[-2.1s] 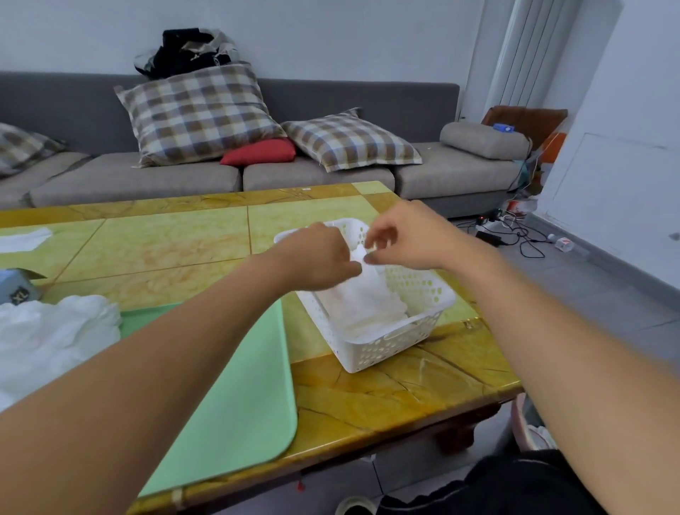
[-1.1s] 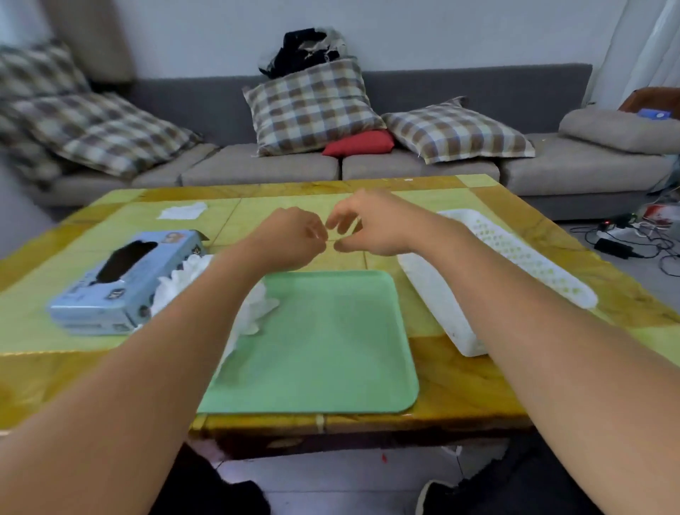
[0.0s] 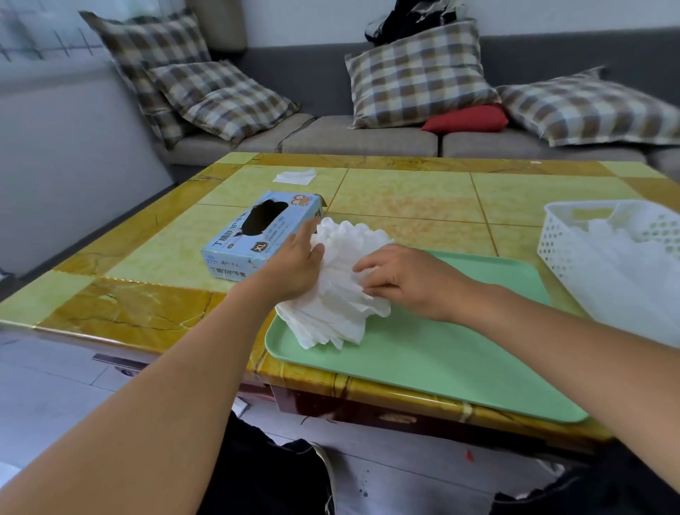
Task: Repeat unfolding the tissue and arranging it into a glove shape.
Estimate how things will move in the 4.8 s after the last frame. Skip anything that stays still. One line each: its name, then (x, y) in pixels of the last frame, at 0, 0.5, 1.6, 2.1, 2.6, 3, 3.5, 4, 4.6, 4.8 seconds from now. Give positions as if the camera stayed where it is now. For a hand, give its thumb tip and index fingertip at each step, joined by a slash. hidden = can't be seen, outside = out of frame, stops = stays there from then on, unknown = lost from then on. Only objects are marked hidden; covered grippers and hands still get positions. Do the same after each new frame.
white disposable glove: (345, 278) (393, 273) (495, 301) (501, 245) (503, 323) (498, 330) (491, 344) stops
white disposable glove: hidden hidden hidden hidden hidden hidden (352, 280) (339, 283) (393, 268) (426, 250)
left hand: (322, 240)/(316, 220) (324, 293)/(330, 230) (472, 235)/(476, 216) (459, 257)/(473, 224) (470, 361)/(478, 358) (462, 345)/(454, 307) (365, 234)/(365, 230) (323, 339)/(339, 245) (342, 321)/(342, 242) (427, 233)/(425, 229)
right hand: (366, 286)/(362, 290) (423, 279)/(402, 284) (497, 227)/(478, 236) (505, 262)/(488, 247) (525, 345)/(510, 348) (507, 315)/(516, 299) (390, 287)/(385, 268) (353, 311)/(353, 313) (409, 247)/(384, 255) (441, 206)/(396, 225)

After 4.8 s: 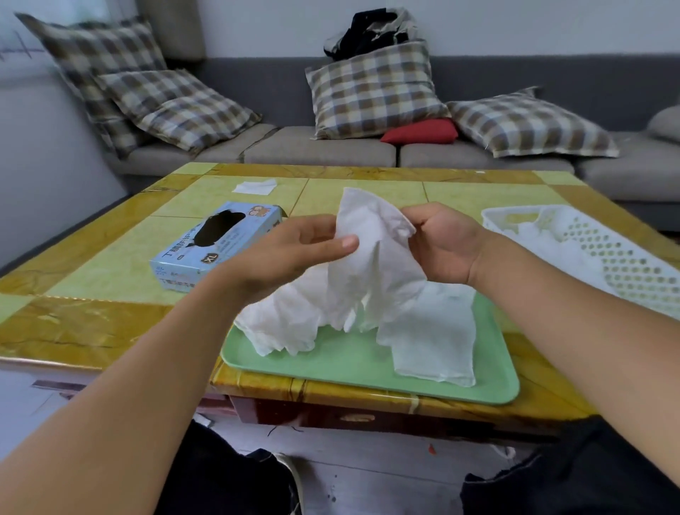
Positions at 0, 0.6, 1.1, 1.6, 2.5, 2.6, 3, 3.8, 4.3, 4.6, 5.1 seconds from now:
white disposable glove: (433, 331) (433, 331) (433, 331) (433, 331) (433, 331) (433, 331) (433, 331) hidden hidden (449, 302) (461, 285)
white disposable glove: (372, 255) (449, 251) (454, 223) (435, 290) (431, 319) (430, 320) (431, 320) (433, 319) (434, 319) (450, 302) (468, 274)
left hand: (368, 239)/(370, 236) (437, 215)/(449, 207) (441, 163)/(445, 169) (414, 322)/(417, 321) (406, 332)/(394, 285) (402, 334)/(390, 286) (397, 330)/(397, 274) (411, 349)/(408, 355) (418, 397)/(416, 357) (442, 342)/(438, 284) (458, 198)/(461, 197)
right hand: (384, 214)/(345, 232) (474, 209)/(449, 214) (475, 171)/(466, 163) (453, 322)/(463, 321) (464, 282)/(465, 272) (462, 285)/(460, 274) (473, 291)/(464, 272) (461, 360)/(448, 353) (460, 383)/(448, 364) (462, 301)/(460, 300) (482, 208)/(446, 222)

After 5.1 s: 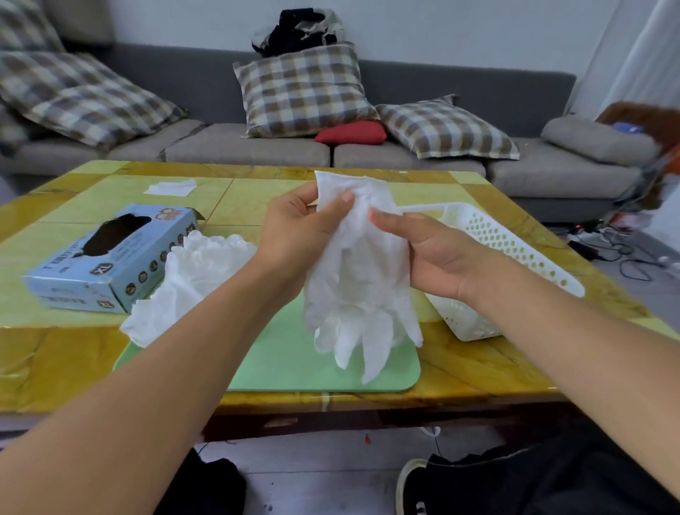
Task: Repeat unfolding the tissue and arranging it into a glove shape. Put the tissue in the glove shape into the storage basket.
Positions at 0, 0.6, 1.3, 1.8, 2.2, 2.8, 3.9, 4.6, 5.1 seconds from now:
white disposable glove: (359, 281) (549, 233) (502, 222) (514, 265) hidden hidden hidden hidden hidden
white disposable glove: (359, 271) (520, 228) (488, 225) (500, 268) (479, 275) (477, 270) (449, 248) stops
white disposable glove: hidden hidden hidden hidden hidden hidden (221, 309) (296, 283) (317, 262)
left hand: (352, 197)/(356, 196) (472, 149)/(485, 158) (455, 252)/(455, 249) (483, 262)/(465, 274) (464, 275)/(442, 250) (471, 274)/(440, 254) (173, 292)/(196, 244) (306, 223)/(287, 199) (312, 213)/(301, 194)
right hand: (371, 206)/(346, 220) (513, 149)/(499, 144) (492, 249)/(487, 241) (493, 252)/(495, 256) (452, 287)/(447, 222) (465, 298)/(447, 248) (245, 318)/(254, 324) (297, 245)/(286, 245) (338, 208)/(329, 200)

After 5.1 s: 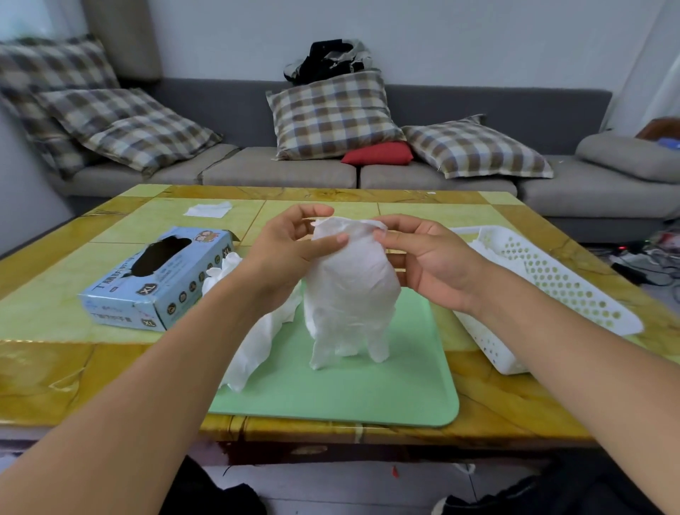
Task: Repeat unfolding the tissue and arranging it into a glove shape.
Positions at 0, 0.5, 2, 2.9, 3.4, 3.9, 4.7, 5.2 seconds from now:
white disposable glove: (351, 289) (343, 296) (365, 347) (363, 372) stops
white disposable glove: hidden hidden hidden (229, 312) (255, 317) (283, 307) (371, 277) (361, 329)
left hand: (348, 241)/(335, 221) (347, 250)/(348, 236) (332, 377)/(354, 379) (215, 300)/(229, 277) (225, 302)/(240, 275) (222, 336)/(242, 276) (351, 243)/(358, 241) (357, 269)/(357, 274)
right hand: (373, 236)/(363, 228) (374, 269)/(363, 279) (380, 372)/(373, 368) (227, 356)/(225, 339) (272, 330)/(285, 348) (299, 285)/(277, 296) (394, 233)/(379, 238) (369, 268)/(365, 269)

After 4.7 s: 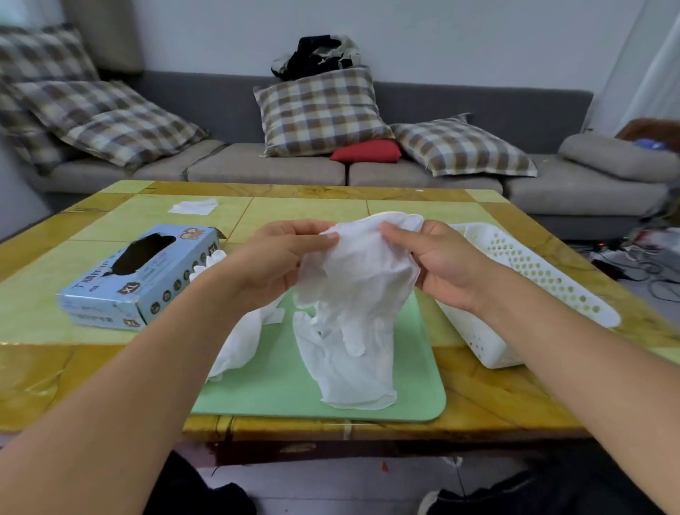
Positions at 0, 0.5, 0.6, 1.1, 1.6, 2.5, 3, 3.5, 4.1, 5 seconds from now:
white disposable glove: (351, 370) (351, 370) (351, 370) (351, 370) (351, 370) (347, 360) (345, 354) (353, 282) (360, 250) (561, 247)
white disposable glove: (359, 274) (350, 326) (350, 274) (345, 313) (352, 325) (357, 344) (345, 354) (353, 277) (362, 242) (574, 240)
left hand: (338, 239)/(345, 238) (345, 266)/(345, 271) (341, 229)/(343, 232) (326, 345)/(318, 337) (337, 363)/(337, 353) (345, 399)/(342, 380) (340, 406)/(355, 343) (342, 217)/(334, 232) (359, 180)/(350, 191) (533, 192)/(537, 199)
right hand: (382, 230)/(367, 235) (357, 265)/(353, 266) (364, 229)/(360, 230) (364, 331)/(358, 328) (380, 354)/(363, 356) (386, 411)/(381, 387) (371, 361)/(374, 361) (388, 212)/(362, 221) (395, 184)/(405, 173) (558, 174)/(534, 169)

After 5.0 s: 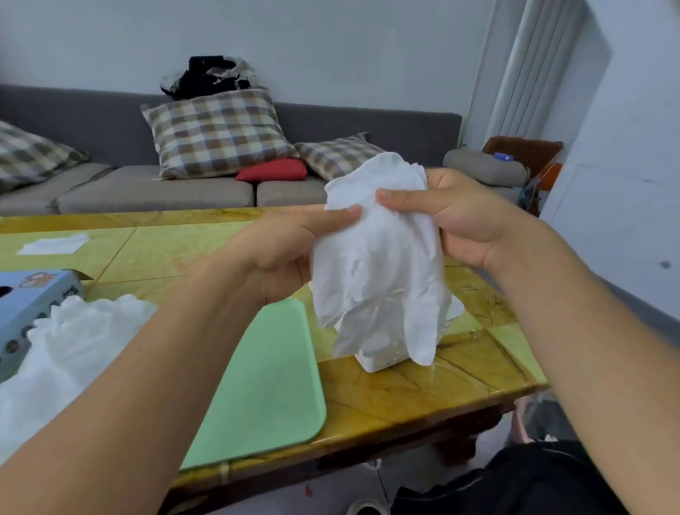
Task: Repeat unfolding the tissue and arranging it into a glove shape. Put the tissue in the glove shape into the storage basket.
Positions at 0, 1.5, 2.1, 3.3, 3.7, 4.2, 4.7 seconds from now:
white disposable glove: (380, 255) (387, 296) (382, 310) (373, 303) (355, 294) stops
white disposable glove: hidden hidden hidden hidden (99, 364) (99, 364) (155, 367)
left hand: (357, 213)/(369, 218) (365, 314)/(388, 324) (353, 281)/(354, 291) (325, 279)/(326, 270) (69, 328)/(93, 313) (55, 355)/(74, 335) (67, 319)/(68, 339)
right hand: (375, 196)/(365, 191) (378, 277)/(371, 283) (364, 310)/(356, 277) (365, 307)/(353, 277) (119, 347)/(123, 308) (42, 435)/(52, 402) (143, 373)/(148, 386)

